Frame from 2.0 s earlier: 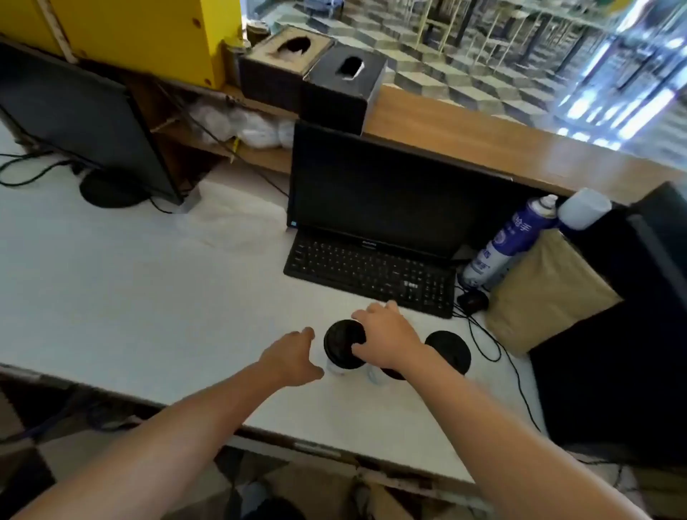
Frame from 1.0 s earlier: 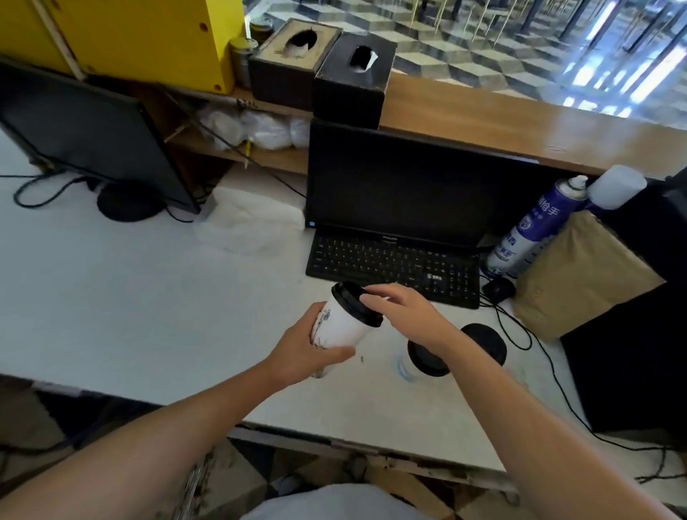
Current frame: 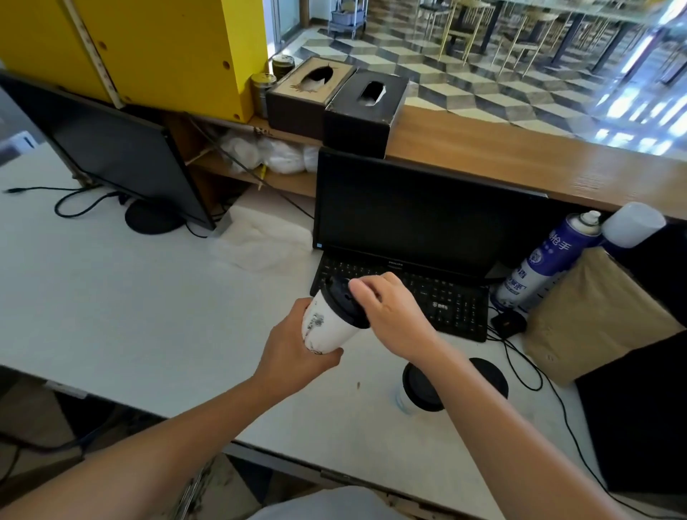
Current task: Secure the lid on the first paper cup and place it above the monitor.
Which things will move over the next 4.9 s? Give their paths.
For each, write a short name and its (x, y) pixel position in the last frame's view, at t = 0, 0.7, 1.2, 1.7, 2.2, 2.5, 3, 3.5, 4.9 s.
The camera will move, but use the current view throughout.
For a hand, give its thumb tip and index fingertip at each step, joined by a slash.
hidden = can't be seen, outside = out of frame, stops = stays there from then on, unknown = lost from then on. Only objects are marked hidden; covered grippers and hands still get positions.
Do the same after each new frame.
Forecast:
white paper cup with black lid: (331, 318) (331, 319) (335, 322) (330, 335) (322, 367) (326, 375) (329, 378) (325, 374) (322, 368)
left hand: (341, 353)/(324, 308) (342, 350)/(324, 303) (352, 359)/(340, 311) (339, 367)/(324, 320) (305, 345)/(320, 334) (306, 360)/(321, 351) (307, 361)/(323, 354) (303, 364)/(311, 344) (298, 346)/(311, 345)
right hand: (354, 280)/(351, 302) (335, 294)/(355, 293) (340, 305)/(352, 274) (366, 320)/(352, 314) (349, 358)/(348, 344) (350, 370)/(348, 358) (358, 371)/(350, 371) (353, 358)/(346, 365) (350, 358)/(340, 360)

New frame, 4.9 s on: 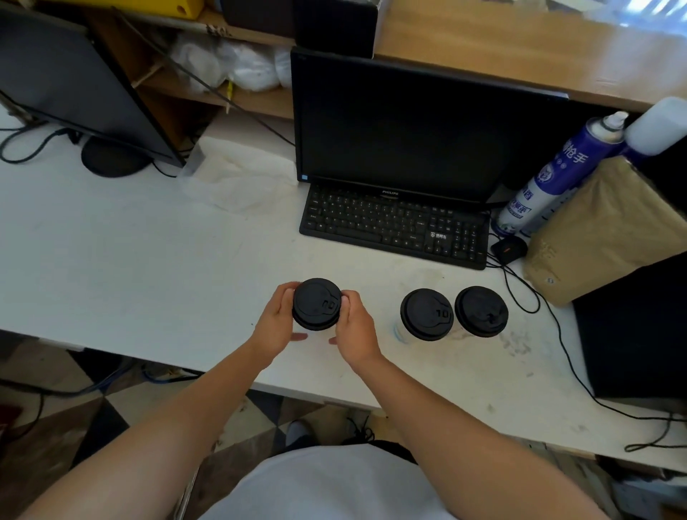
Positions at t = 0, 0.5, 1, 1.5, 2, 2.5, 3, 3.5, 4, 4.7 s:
white paper cup with black lid: (317, 308) (307, 301) (326, 285) (348, 229) (342, 238) (350, 207) (331, 254) (366, 183) (437, 11) outside
left hand: (289, 287)/(303, 285) (289, 262)/(307, 277) (274, 306)/(260, 289) (278, 344)/(252, 311) (282, 344)/(251, 311) (281, 342)/(249, 311) (290, 324)/(257, 294) (371, 215)/(360, 168) (437, 56)/outside outside
right hand: (344, 295)/(335, 298) (310, 316)/(316, 272) (321, 304)/(332, 259) (363, 254)/(323, 214) (333, 266)/(311, 239) (352, 237)/(323, 183) (325, 280)/(345, 237) (352, 206)/(378, 160) (421, 41)/outside outside

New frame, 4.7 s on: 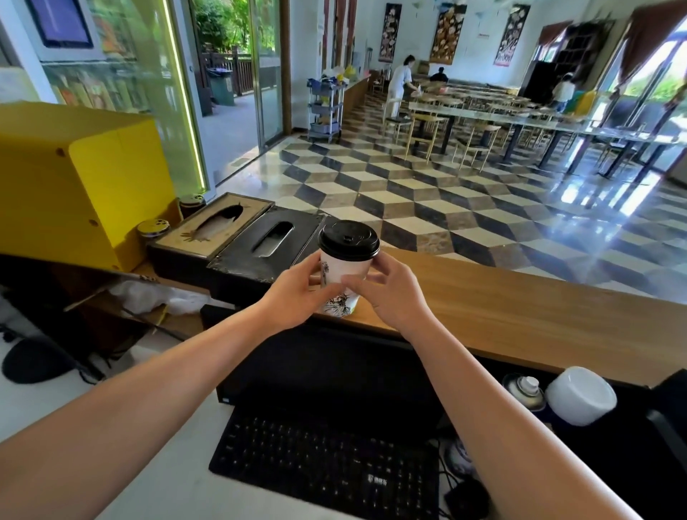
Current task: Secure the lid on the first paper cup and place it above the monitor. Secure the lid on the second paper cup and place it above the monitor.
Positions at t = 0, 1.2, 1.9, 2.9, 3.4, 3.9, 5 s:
white paper cup with black lid: (346, 268) (352, 269) (350, 274) (309, 431) stops
left hand: (346, 284)/(345, 260) (349, 291)/(340, 260) (346, 297)/(321, 250) outside outside outside outside
right hand: (342, 279)/(355, 250) (353, 282)/(358, 265) (361, 286)/(392, 257) outside outside outside outside

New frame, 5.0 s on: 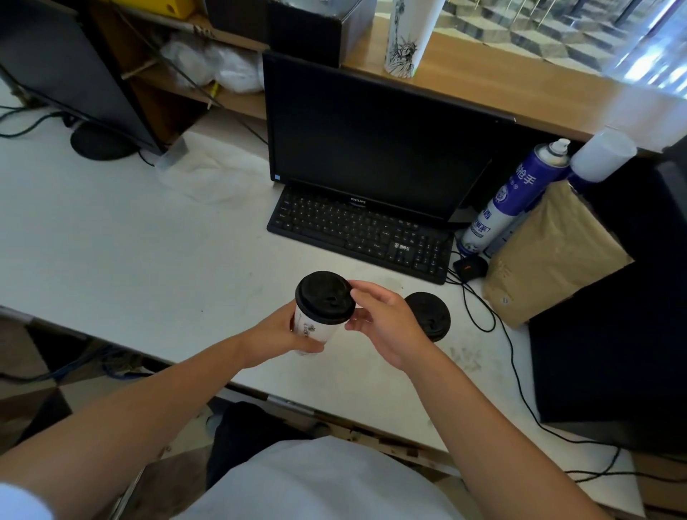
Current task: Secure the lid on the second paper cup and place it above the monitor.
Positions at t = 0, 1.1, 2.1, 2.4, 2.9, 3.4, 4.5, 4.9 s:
white paper cup with black lid: (320, 311) (310, 324) (320, 316) (323, 313) (324, 313) (325, 313) (319, 317) (317, 315)
left hand: (324, 349)/(331, 306) (309, 365)/(323, 336) (298, 303)/(309, 301) (298, 295)/(304, 306) (297, 294)/(304, 302) (299, 294)/(306, 282) (292, 295)/(291, 311) (288, 300)/(293, 305)
right hand: (352, 294)/(340, 286) (316, 304)/(328, 289) (337, 321)/(337, 304) (348, 306)/(338, 306) (353, 301)/(338, 311) (352, 298)/(342, 306) (347, 307)/(336, 306) (346, 302)/(335, 308)

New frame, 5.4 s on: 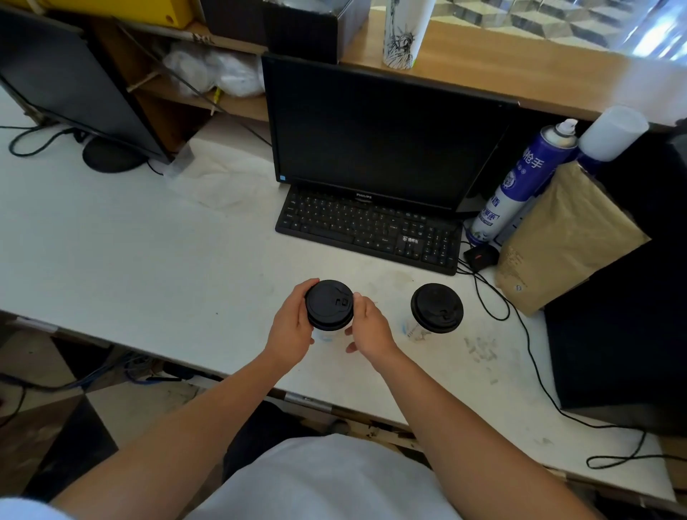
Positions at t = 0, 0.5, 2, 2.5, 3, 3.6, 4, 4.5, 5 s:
left hand: (306, 299)/(319, 282) (299, 294)/(304, 297) (302, 293)/(316, 283) (300, 292)/(304, 305) (303, 292)/(305, 309) (300, 296)/(306, 279) (302, 295)/(315, 284) (302, 286)/(305, 299) (302, 288)/(309, 291)

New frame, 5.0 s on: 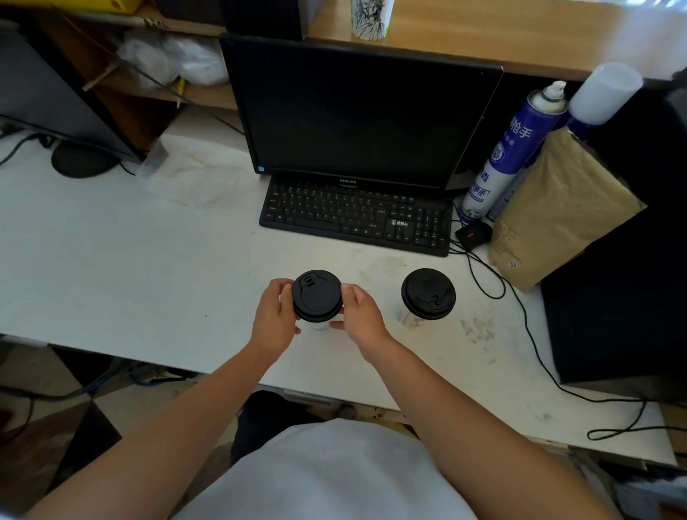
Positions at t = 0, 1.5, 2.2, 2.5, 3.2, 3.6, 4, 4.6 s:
white paper cup with black lid: (318, 300) (325, 299) (344, 227) (349, 215) (346, 241) (340, 233) (318, 261) (314, 291)
left hand: (287, 284)/(296, 287) (281, 294)/(297, 302) (288, 336)/(244, 306) (288, 335)/(243, 307) (287, 337)/(243, 307) (289, 338)/(244, 308) (290, 336)/(247, 306) (296, 313)/(313, 281)
right hand: (346, 285)/(332, 291) (310, 320)/(327, 277) (342, 262)/(313, 215) (353, 245)/(322, 219) (348, 267)/(328, 243) (348, 260)/(318, 221) (321, 286)/(311, 236) (322, 307)/(304, 270)

